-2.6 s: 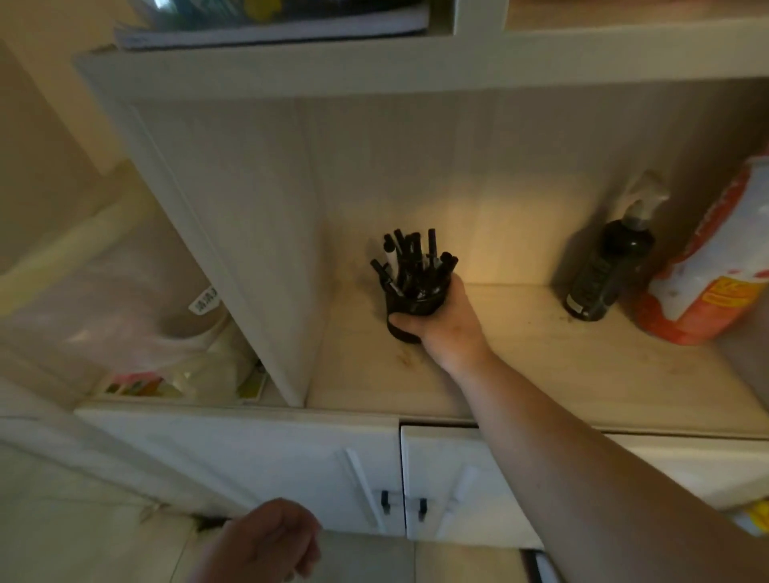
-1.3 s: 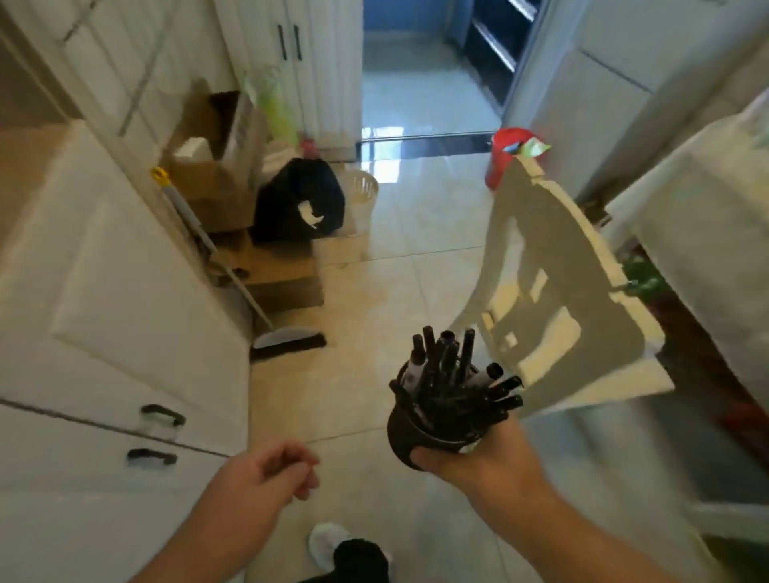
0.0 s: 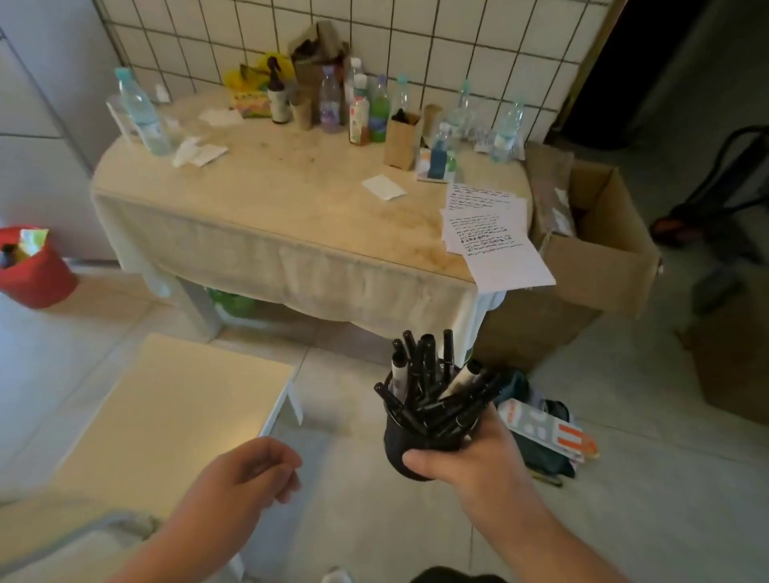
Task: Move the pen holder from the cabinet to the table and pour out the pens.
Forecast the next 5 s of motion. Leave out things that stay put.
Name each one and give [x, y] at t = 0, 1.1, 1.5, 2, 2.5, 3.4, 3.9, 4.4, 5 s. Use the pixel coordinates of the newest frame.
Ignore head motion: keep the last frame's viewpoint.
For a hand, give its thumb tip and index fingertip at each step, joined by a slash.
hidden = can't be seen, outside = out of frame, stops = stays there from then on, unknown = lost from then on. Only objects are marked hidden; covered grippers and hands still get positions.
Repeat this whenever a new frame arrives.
black mesh pen holder: [423, 440] [380, 175] [375, 152] [360, 173] [328, 162] [308, 153] [318, 154] [340, 159] [346, 166]
bunch of black and white pens: [435, 387] [383, 187] [370, 171] [347, 194] [321, 181] [295, 171] [294, 171] [301, 170] [301, 170]
left hand: [283, 474]/[297, 476] [317, 209]/[319, 209] [321, 185]/[326, 184] [304, 188]/[315, 180] [256, 174]/[261, 168] [246, 169]/[250, 167] [253, 172]/[258, 170] [269, 171]/[275, 170] [299, 181]/[305, 180]
right hand: [404, 465]/[419, 397] [374, 188]/[379, 168] [371, 167]/[374, 148] [356, 185]/[359, 170] [321, 175]/[333, 159] [303, 160]/[310, 148] [316, 163]/[323, 142] [338, 167]/[348, 147] [334, 177]/[356, 163]

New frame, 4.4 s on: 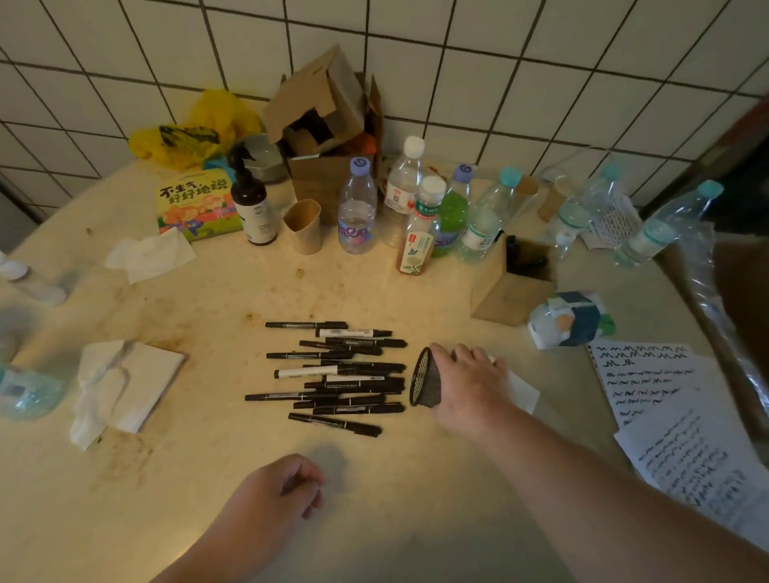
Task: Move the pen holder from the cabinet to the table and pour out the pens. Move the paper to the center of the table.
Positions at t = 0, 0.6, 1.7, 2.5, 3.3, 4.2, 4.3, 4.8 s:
black mesh pen holder: [430, 379] [447, 398] [434, 386] stops
scribbled sheet of paper: [703, 469] [703, 469] [680, 506] [692, 457] [503, 423] [292, 415] [273, 432] outside
left hand: [309, 489]/[326, 492] [398, 538]/[415, 542] outside outside [403, 503]/[425, 506] [196, 396]/[223, 402] [203, 397]/[214, 395] [203, 522]/[214, 472]
right hand: [429, 397]/[433, 336] [434, 436]/[454, 371] outside outside [585, 514]/[577, 488] [360, 501]/[353, 465] [340, 505]/[331, 462] outside/[330, 554]

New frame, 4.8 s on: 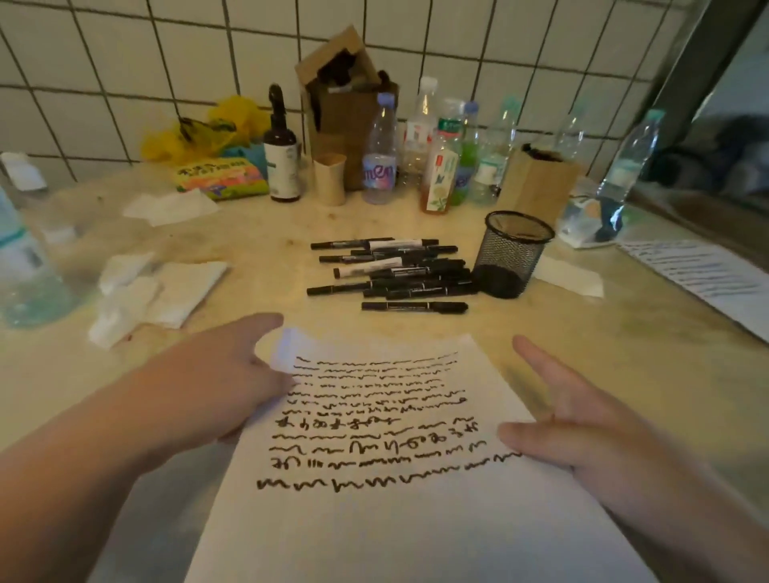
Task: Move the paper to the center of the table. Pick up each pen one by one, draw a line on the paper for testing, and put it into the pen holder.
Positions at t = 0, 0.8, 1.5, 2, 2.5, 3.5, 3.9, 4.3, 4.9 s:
scribbled sheet of paper: [390, 463] [434, 373] [422, 369] stops
black marker pen: [415, 307] [415, 291] [425, 264] [434, 292] [436, 301] [442, 331] [428, 326] [432, 321] [460, 269]
left hand: [297, 370]/[300, 319] [356, 316]/[356, 300] [355, 306]/[346, 290] [416, 324]/[407, 329] [378, 278]/[361, 300] [390, 324]/[381, 323] [388, 324]/[378, 327] [393, 319]/[373, 332] [379, 309]/[379, 311]
right hand: [489, 468]/[485, 334] [421, 291]/[415, 276] [417, 262]/[409, 285] [409, 289]/[402, 305] [410, 304]/[407, 320] [374, 362]/[391, 385] [385, 346]/[382, 362] [392, 338]/[386, 353] [427, 268]/[430, 273]

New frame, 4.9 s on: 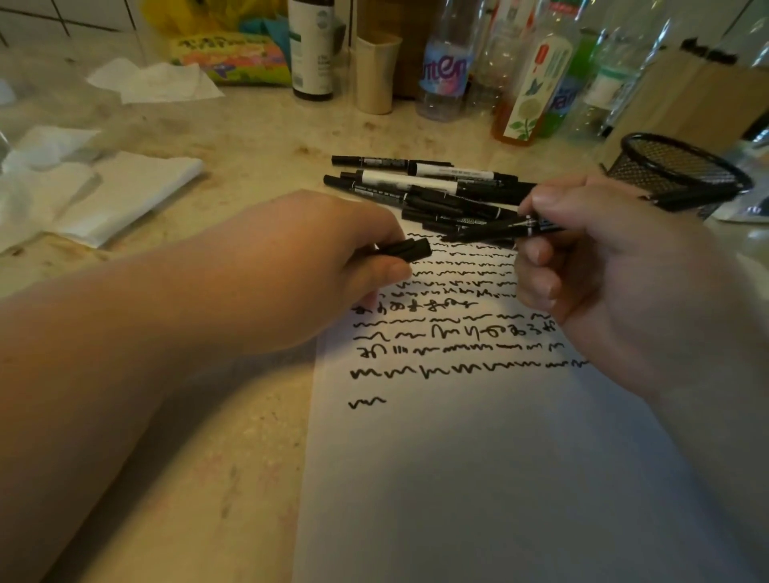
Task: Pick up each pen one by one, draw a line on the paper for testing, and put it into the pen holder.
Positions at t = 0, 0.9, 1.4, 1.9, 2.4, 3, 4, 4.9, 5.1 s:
black marker pen: [595, 214] [485, 246] [465, 304] [511, 180] outside hidden [671, 178] stops
black marker pen: [463, 230] [463, 230] [463, 230] [463, 230] [463, 230] [463, 230] [479, 227] [462, 261] [456, 296]
left hand: [420, 266]/[419, 269] [434, 255]/[417, 256] [432, 294]/[404, 303] [430, 241]/[419, 264] [430, 271]/[428, 278] [424, 269]/[424, 277] [425, 270]/[425, 271] [422, 261]/[421, 262] [433, 295]/[429, 290]
right hand: [524, 203]/[527, 215] [511, 232]/[474, 240] [472, 304]/[462, 329] [591, 176]/[523, 160] outside [696, 121]/[732, 76] [492, 263]/[503, 263] [497, 257]/[473, 260] [453, 306]/[421, 303]

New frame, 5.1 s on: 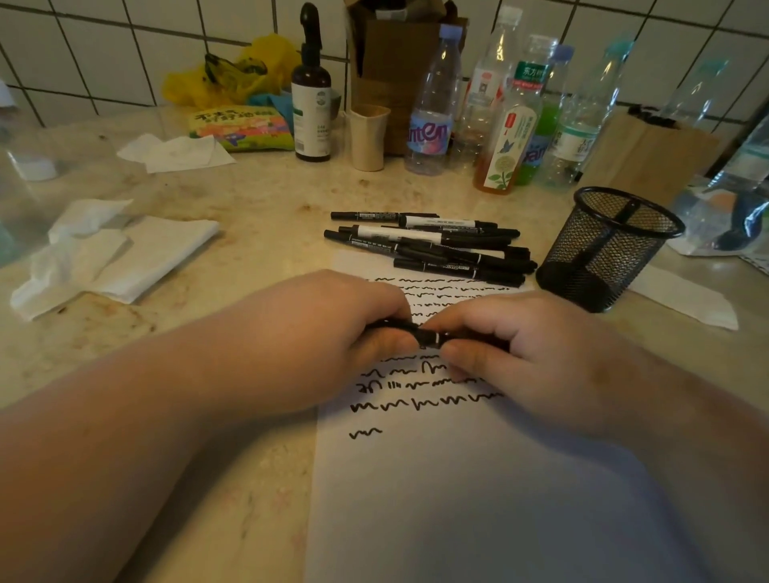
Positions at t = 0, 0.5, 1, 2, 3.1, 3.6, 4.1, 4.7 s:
black marker pen: [435, 338] [441, 344] [489, 313] [491, 360] [508, 345] [540, 277] [494, 293] [452, 326]
left hand: [420, 336]/[417, 331] [433, 348]/[433, 338] [373, 249]/[370, 275] [410, 357]/[405, 342] [423, 349]/[401, 336] [401, 315]/[399, 321] [412, 319]/[417, 317] [410, 328]/[403, 323]
right hand: [438, 345]/[411, 342] [452, 349]/[408, 342] [475, 315]/[429, 302] [455, 361]/[432, 381] [471, 347]/[456, 373] [505, 255]/[499, 281] [483, 289]/[478, 292] [453, 317]/[440, 319]

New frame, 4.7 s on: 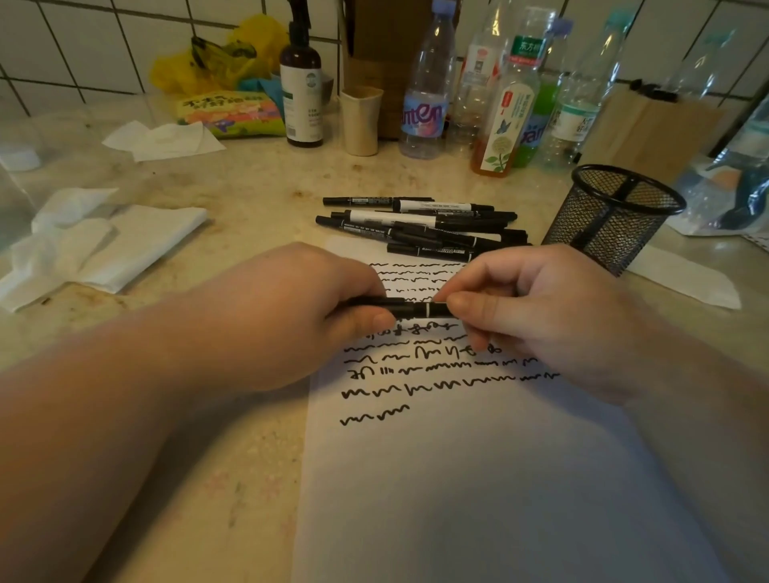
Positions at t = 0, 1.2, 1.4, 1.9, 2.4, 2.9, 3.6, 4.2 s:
black marker pen: [445, 310] [735, 112] [721, 133] [670, 174] [625, 210] stops
black marker pen: [439, 252] [439, 252] [439, 252] [439, 252] [447, 252] [459, 281] [442, 285] [433, 348]
left hand: [400, 312]/[394, 308] [401, 291]/[406, 285] [403, 299]/[407, 299] [403, 306]/[411, 303] [400, 298]/[412, 293] [402, 298]/[411, 299] [416, 298]/[423, 293] [406, 347]/[397, 360]
right hand: [445, 301]/[432, 303] [768, 81]/[749, 65] [748, 90]/[732, 75] [626, 152]/[661, 96] [485, 270]/[467, 240] [481, 295]/[478, 280] [483, 270]/[453, 276] [428, 347]/[389, 344]

